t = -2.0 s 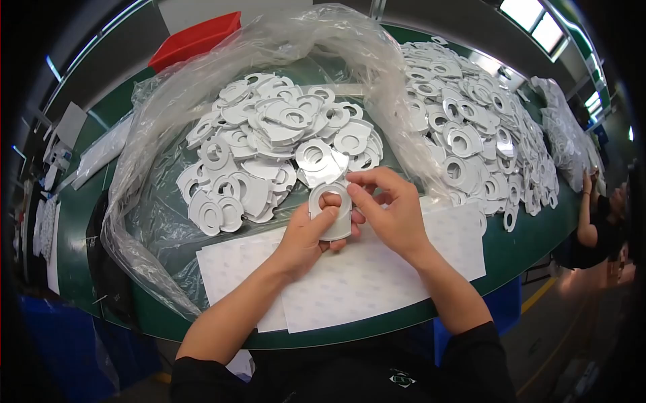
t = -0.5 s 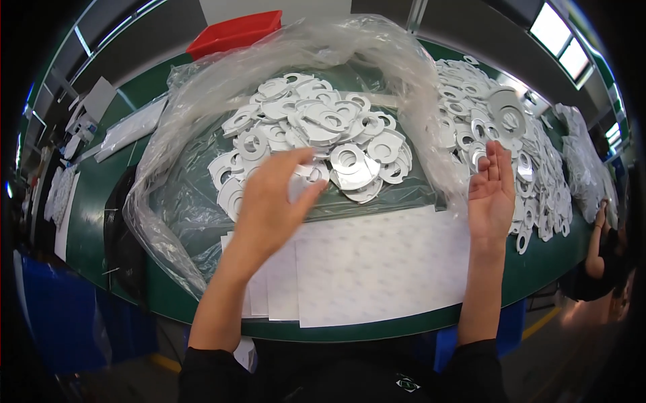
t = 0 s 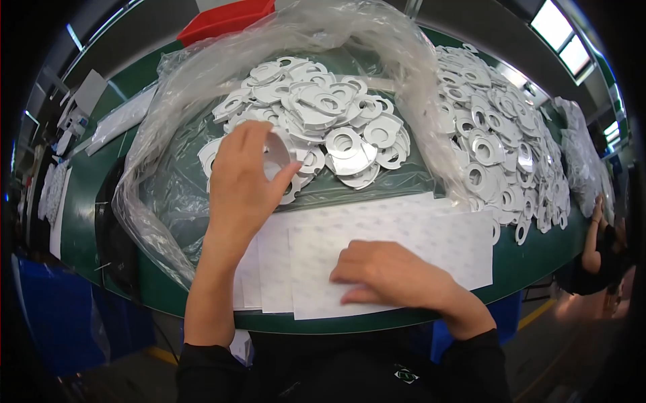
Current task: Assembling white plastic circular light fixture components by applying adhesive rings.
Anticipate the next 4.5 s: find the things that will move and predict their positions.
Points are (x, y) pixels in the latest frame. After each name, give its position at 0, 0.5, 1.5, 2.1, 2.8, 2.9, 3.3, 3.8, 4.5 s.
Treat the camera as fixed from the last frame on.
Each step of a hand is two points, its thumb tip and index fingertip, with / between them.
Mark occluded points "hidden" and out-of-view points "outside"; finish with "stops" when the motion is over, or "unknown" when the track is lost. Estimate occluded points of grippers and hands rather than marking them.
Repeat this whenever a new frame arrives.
white plastic plate with round hole: (275, 157) (371, 194) (309, 155) (352, 200) (352, 200) (352, 200) (352, 201) (352, 201) (360, 210)
translucent adhesive ring: hidden hidden hidden (386, 182) (353, 188) (353, 187) (354, 189) (352, 190) (360, 199)
white adhesive backing sheet: (392, 265) (397, 264) (411, 253) stops
left hand: (290, 165)/(271, 132) (349, 189)/(364, 183) (271, 144)/(314, 127) (322, 172)/(371, 186) (321, 173)/(374, 194) (322, 173)/(374, 194) (322, 174)/(372, 197) (352, 188)/(372, 201) (363, 199)/(379, 209)
right hand: (349, 298)/(343, 278) (347, 304)/(346, 289) (358, 265)/(367, 261) (401, 190)/(400, 189) (371, 190)/(370, 193) (371, 190)/(371, 195) (371, 190)/(371, 195) (368, 194)/(370, 195) (379, 191)/(376, 188)

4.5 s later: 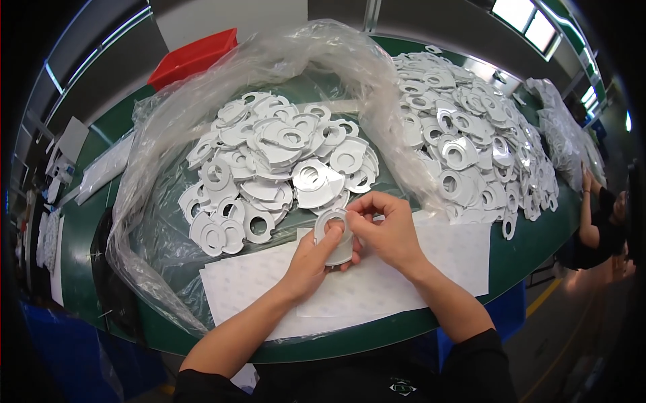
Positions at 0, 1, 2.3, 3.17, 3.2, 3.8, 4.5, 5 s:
white plastic plate with round hole: (334, 237) (347, 242) hidden hidden hidden hidden hidden hidden
white plastic plate with round hole: (216, 173) (216, 173) (220, 179) (322, 230) stops
translucent adhesive ring: (333, 227) (350, 231) hidden hidden hidden hidden hidden hidden
translucent adhesive ring: hidden hidden hidden (323, 364) (321, 368) (321, 225) stops
left hand: (335, 226)/(354, 233) (319, 217)/(363, 230) (216, 185)/(197, 162) (290, 200)/(343, 201) (291, 200)/(343, 201) (285, 203)/(346, 219) stops
right hand: (350, 216)/(347, 214) (362, 217)/(362, 219) (322, 308)/(311, 288) (338, 346)/(330, 339) (342, 355)/(336, 351) (339, 224)/(342, 210) stops

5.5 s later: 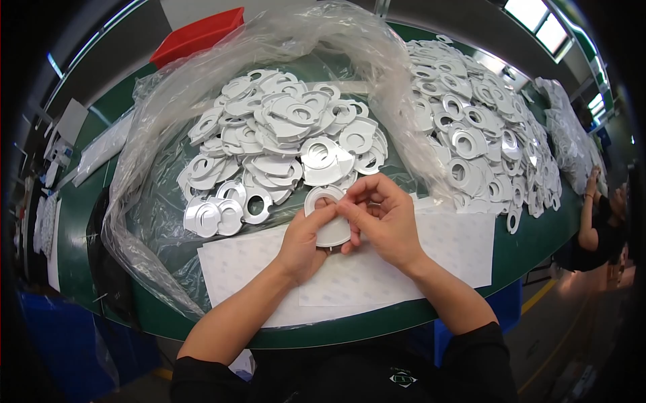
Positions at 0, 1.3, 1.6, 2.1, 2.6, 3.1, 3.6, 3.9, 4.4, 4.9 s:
white plastic plate with round hole: (328, 217) (341, 230) (337, 227) (337, 224) hidden hidden hidden hidden hidden hidden
white plastic plate with round hole: hidden hidden hidden hidden hidden (270, 134) (270, 147) (265, 133) (299, 177) (337, 210)
translucent adhesive ring: (325, 205) (343, 215) (340, 215) (340, 212) hidden hidden hidden hidden hidden hidden
white adhesive backing sheet: (396, 259) (396, 259) (396, 259) (396, 259) (396, 259) (392, 260) (399, 256) (400, 259) (410, 253) (404, 256)
left hand: (334, 203)/(344, 210) (297, 189)/(360, 197) (293, 183)/(358, 195) (303, 182)/(365, 201) (286, 170)/(286, 141) (284, 167)/(275, 146) (281, 168)/(261, 161) (264, 161)/(244, 133) (291, 202)/(295, 170) (305, 183)/(357, 190)
right hand: (345, 205)/(350, 197) (340, 214)/(365, 213) (351, 226)/(363, 213) (355, 199)/(360, 206) (437, 136)/(434, 126) (327, 265)/(321, 238) (341, 277)/(331, 261) (340, 280)/(334, 271) (341, 281)/(328, 273) (341, 324)/(344, 320)

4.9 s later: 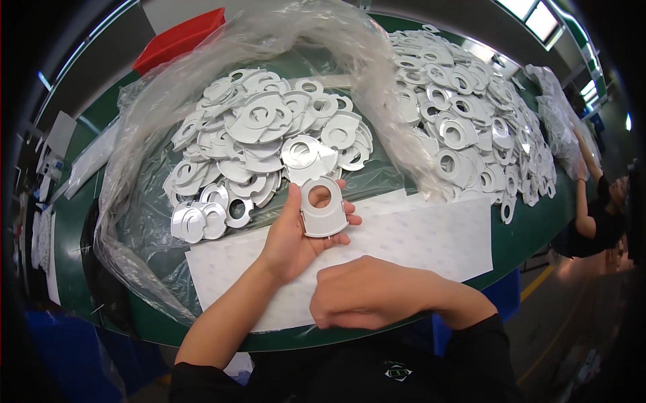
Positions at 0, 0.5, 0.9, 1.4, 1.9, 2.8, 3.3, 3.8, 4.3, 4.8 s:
translucent adhesive ring: hidden (351, 175) (356, 172) (354, 172) (351, 173) (323, 199) (318, 201) stops
left hand: (288, 182)/(342, 186) (279, 181)/(342, 194) (289, 186)/(343, 194) (297, 187)/(345, 199) (287, 184)/(351, 208) (281, 185)/(345, 203) unknown
right hand: (331, 325)/(333, 321) (369, 178)/(378, 169) (377, 176)/(388, 166) unknown

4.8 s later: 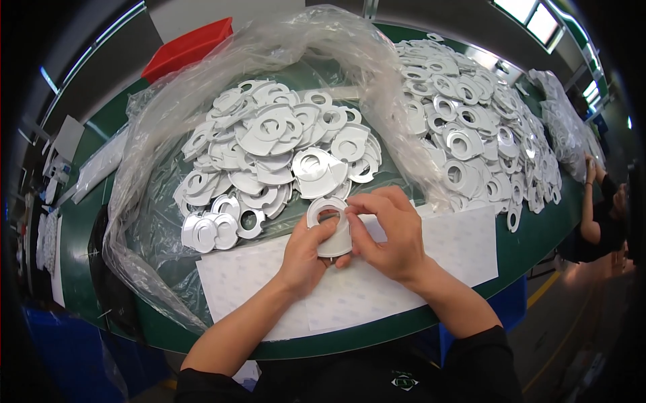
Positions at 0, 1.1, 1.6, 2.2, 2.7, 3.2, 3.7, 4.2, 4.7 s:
white plastic plate with round hole: (330, 228) (341, 235) (349, 226) hidden hidden hidden hidden hidden hidden
white plastic plate with round hole: hidden hidden hidden hidden (195, 176) (317, 212) (329, 220) stops
translucent adhesive ring: (327, 216) (345, 222) (354, 211) hidden hidden hidden hidden hidden hidden
left hand: (333, 219)/(344, 212) (297, 198)/(352, 204) (314, 202)/(355, 204) (260, 196)/(242, 185) (209, 188)/(175, 157) (284, 196)/(326, 190) (292, 196)/(342, 199) (297, 197)/(343, 210) (297, 196)/(340, 212)
right hand: (355, 219)/(356, 201) (350, 230)/(372, 220) (373, 195)/(373, 204) (348, 257)/(349, 242) (355, 262)/(353, 241) (363, 266)/(363, 263) (361, 224)/(361, 205) (350, 210)/(357, 203) (349, 209)/(356, 205)

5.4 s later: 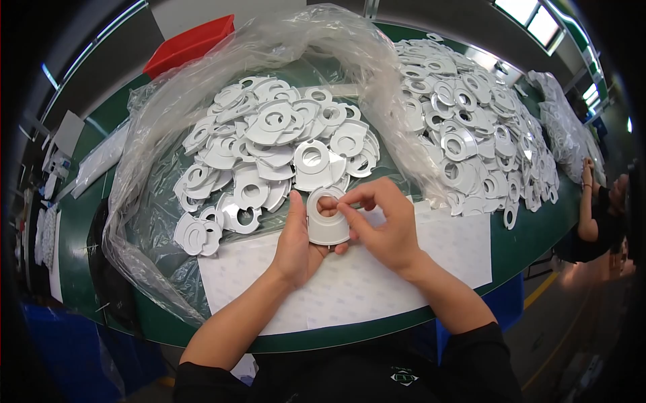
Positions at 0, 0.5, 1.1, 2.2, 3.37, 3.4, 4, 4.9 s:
white plastic plate with round hole: (328, 217) (324, 215) (335, 226) (333, 229) hidden hidden hidden hidden
white plastic plate with round hole: hidden hidden hidden hidden (230, 181) (228, 180) (303, 227) (304, 227)
translucent adhesive ring: (327, 206) (324, 204) (336, 213) (337, 218) hidden hidden hidden hidden
left hand: (291, 190)/(338, 207) (290, 191)/(336, 198) (298, 198)/(355, 211) (296, 187)/(350, 223) (239, 180)/(233, 181) (237, 177)/(231, 179) (303, 240)/(293, 225) (311, 244)/(295, 226)
right hand: (349, 208)/(353, 199) (353, 217)/(342, 197) (351, 203)/(353, 205) (353, 207)/(365, 213) (336, 262)/(328, 243) (337, 262)/(329, 244) (340, 270)/(334, 248) (351, 263)/(356, 254)

